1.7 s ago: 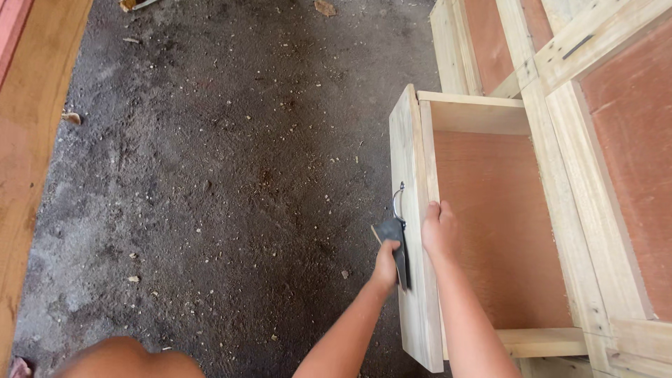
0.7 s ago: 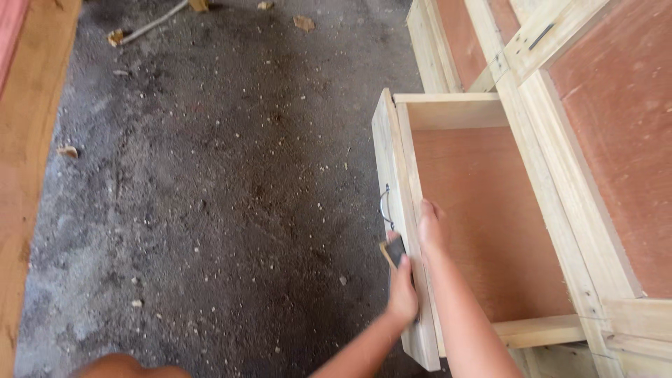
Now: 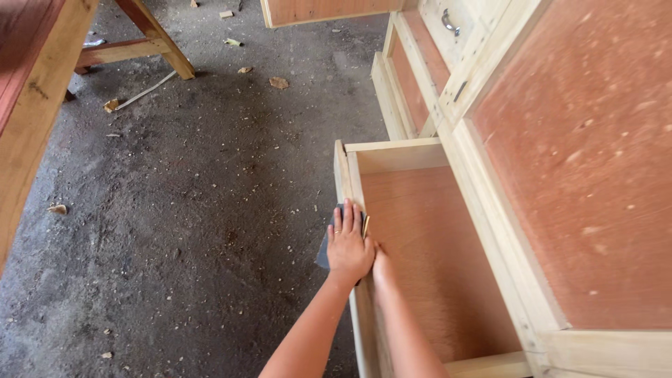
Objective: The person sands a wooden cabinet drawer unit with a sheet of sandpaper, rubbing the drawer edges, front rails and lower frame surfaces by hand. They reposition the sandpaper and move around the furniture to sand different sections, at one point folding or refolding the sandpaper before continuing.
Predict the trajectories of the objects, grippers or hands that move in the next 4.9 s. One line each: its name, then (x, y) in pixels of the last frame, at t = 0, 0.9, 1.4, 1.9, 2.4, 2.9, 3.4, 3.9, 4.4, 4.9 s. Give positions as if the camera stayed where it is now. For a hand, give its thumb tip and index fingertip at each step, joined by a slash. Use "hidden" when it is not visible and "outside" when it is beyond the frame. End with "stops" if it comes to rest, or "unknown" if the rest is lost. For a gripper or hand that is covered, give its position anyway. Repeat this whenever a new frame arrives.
dark folded sandpaper sheet: (340, 237) (333, 184) (373, 146) (367, 156) (374, 156) (370, 154) (382, 156) (427, 150) (403, 155) (427, 150)
left hand: (368, 235)/(352, 204) (361, 179)/(343, 155) (357, 129)/(361, 147) (354, 157)/(338, 146) (342, 173)/(336, 163) (341, 170)/(335, 161) (351, 169)/(334, 149) (349, 169)/(335, 151) (359, 168)/(343, 147) (360, 179)/(347, 150)
right hand: (374, 241)/(358, 238) (371, 235)/(364, 234) (358, 203)/(403, 160) (384, 180)/(396, 158) (347, 164)/(353, 148) (344, 164)/(352, 148) (368, 166)/(370, 148) (388, 162)/(394, 145) (385, 173)/(389, 154) (410, 162)/(425, 145)

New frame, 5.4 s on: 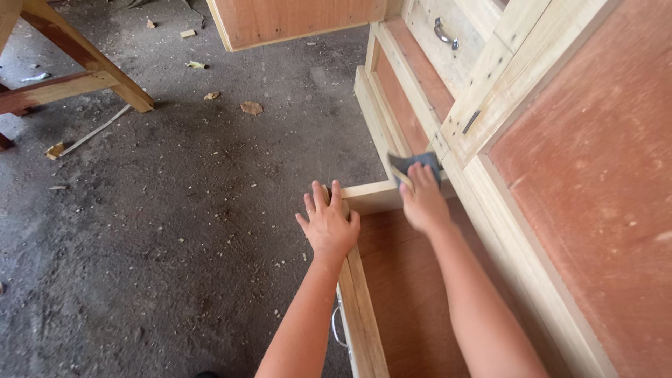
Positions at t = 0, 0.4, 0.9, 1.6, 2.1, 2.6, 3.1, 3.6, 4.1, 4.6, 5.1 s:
dark folded sandpaper sheet: (416, 169) (420, 166) (423, 171) (422, 170) (410, 177) (414, 175) (356, 185) (421, 171) (419, 166) (393, 181) (420, 168)
left hand: (353, 215)/(333, 181) (353, 215)/(330, 182) (352, 216)/(328, 183) (352, 215)/(329, 183) (352, 218)/(329, 184) (354, 221)/(309, 195) (358, 217)/(313, 193) stops
right hand: (400, 190)/(410, 171) (402, 186)/(418, 172) (408, 184)/(423, 167) (410, 187)/(423, 175) (403, 194)/(409, 174) (390, 192)/(403, 173) (373, 206)/(371, 184) (400, 194)/(402, 176) (406, 183)/(409, 175) (379, 194)/(389, 167) (396, 185)/(413, 163)

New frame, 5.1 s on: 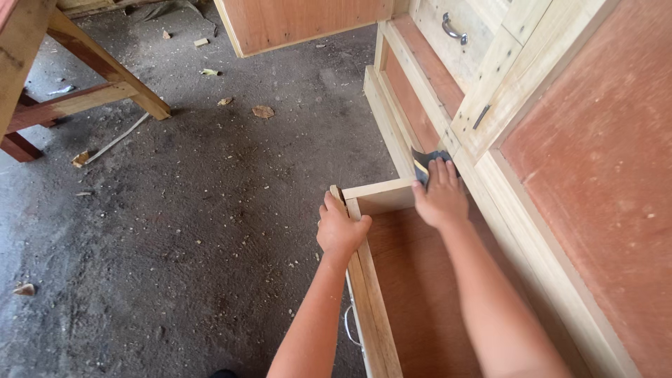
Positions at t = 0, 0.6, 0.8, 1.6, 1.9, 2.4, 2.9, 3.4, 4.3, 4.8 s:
dark folded sandpaper sheet: (432, 166) (368, 186) (371, 175) (348, 183) (336, 177) (337, 192) (340, 192) (346, 173) (340, 180) (343, 189)
left hand: (367, 222)/(326, 193) (370, 215)/(326, 192) (369, 219)/(326, 194) (379, 225)/(345, 206) (380, 232)/(348, 218) (384, 229)/(365, 200) (389, 232)/(340, 199) (380, 231)/(322, 206) (382, 227)/(329, 205) (383, 226)/(328, 204)
right hand: (407, 183)/(424, 161) (363, 204)/(365, 176) (365, 193)/(376, 169) (337, 207)/(343, 178) (331, 202)/(339, 175) (325, 215)/(327, 186) (331, 213)/(331, 185) (341, 201)/(346, 173) (334, 204)/(338, 176) (336, 214)/(337, 187)

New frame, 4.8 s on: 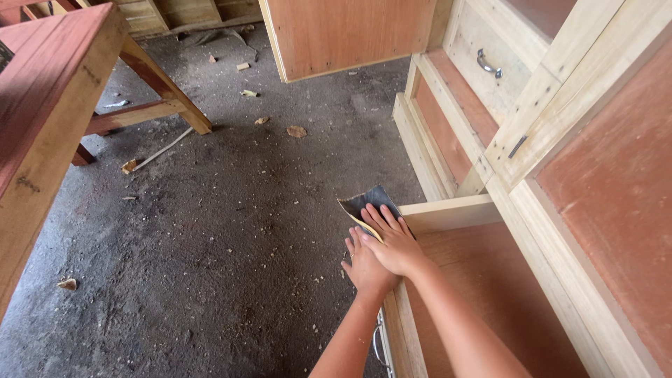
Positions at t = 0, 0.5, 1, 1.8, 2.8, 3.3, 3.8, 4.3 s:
dark folded sandpaper sheet: (370, 209) (371, 213) (457, 192) (437, 192) (394, 209) (466, 192) (430, 196) (441, 199)
left hand: (409, 248)/(354, 223) (406, 251)/(363, 222) (401, 259)/(358, 229) (402, 258)/(359, 228) (406, 256)/(357, 230) (402, 260)/(358, 229) stops
right hand: (362, 233)/(363, 207) (371, 238)/(368, 212) (436, 216)/(445, 189) (431, 217)/(436, 192) (379, 216)/(385, 205) (434, 209)/(446, 186) (417, 222)/(427, 196) (428, 219)/(440, 192)

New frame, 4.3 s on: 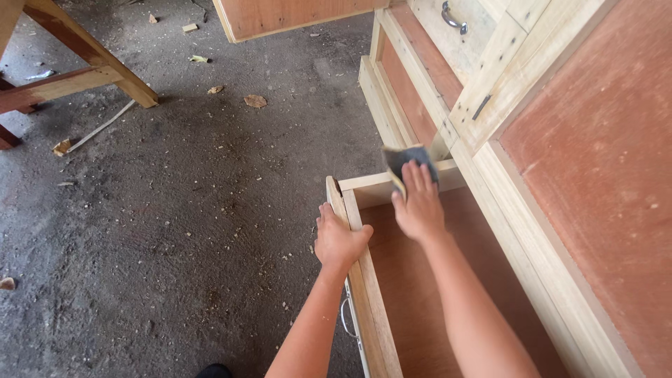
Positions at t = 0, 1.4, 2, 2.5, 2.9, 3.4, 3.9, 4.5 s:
dark folded sandpaper sheet: (410, 167) (401, 163) (535, 325) (544, 334) (489, 215) (472, 193) (473, 232) (494, 249)
left hand: (367, 231)/(323, 203) (356, 225)/(344, 175) (411, 210)/(418, 163) (424, 236)/(442, 190) (437, 248)/(455, 194) (421, 231)/(433, 178) (439, 232)/(447, 177) (452, 232)/(460, 181)
right hand: (397, 188)/(408, 160) (390, 192)/(403, 164) (527, 347)/(517, 293) (529, 363)/(519, 298) (489, 247)/(480, 205) (468, 226)/(464, 186) (474, 260)/(477, 228) (480, 289)/(486, 245)

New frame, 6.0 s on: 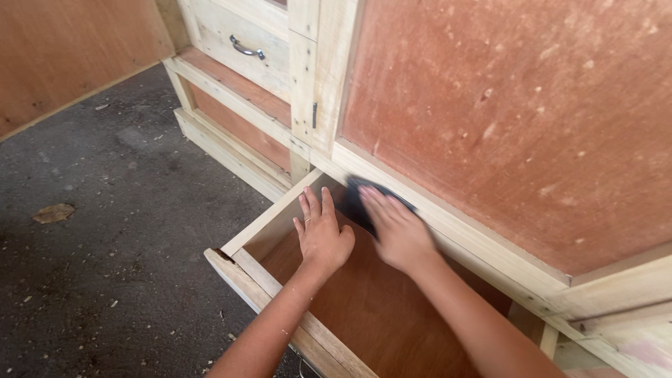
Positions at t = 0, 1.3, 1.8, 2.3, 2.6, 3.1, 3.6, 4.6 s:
dark folded sandpaper sheet: (373, 204) (473, 285) (386, 224) (429, 332) (350, 254) (402, 249) (398, 246) (353, 202)
left hand: (343, 231)/(320, 188) (364, 248)/(353, 200) (366, 246)/(371, 195) (421, 317)/(425, 312) (352, 236)/(352, 235) (415, 247)/(407, 238) (412, 239)/(421, 231) (372, 190)/(342, 190)
right hand: (376, 236)/(367, 195) (468, 311)/(460, 271) (367, 256)/(363, 228) (467, 329)/(455, 343) (482, 327)/(468, 303) (513, 359)/(505, 353) (520, 365)/(526, 368) (510, 333)/(502, 339)

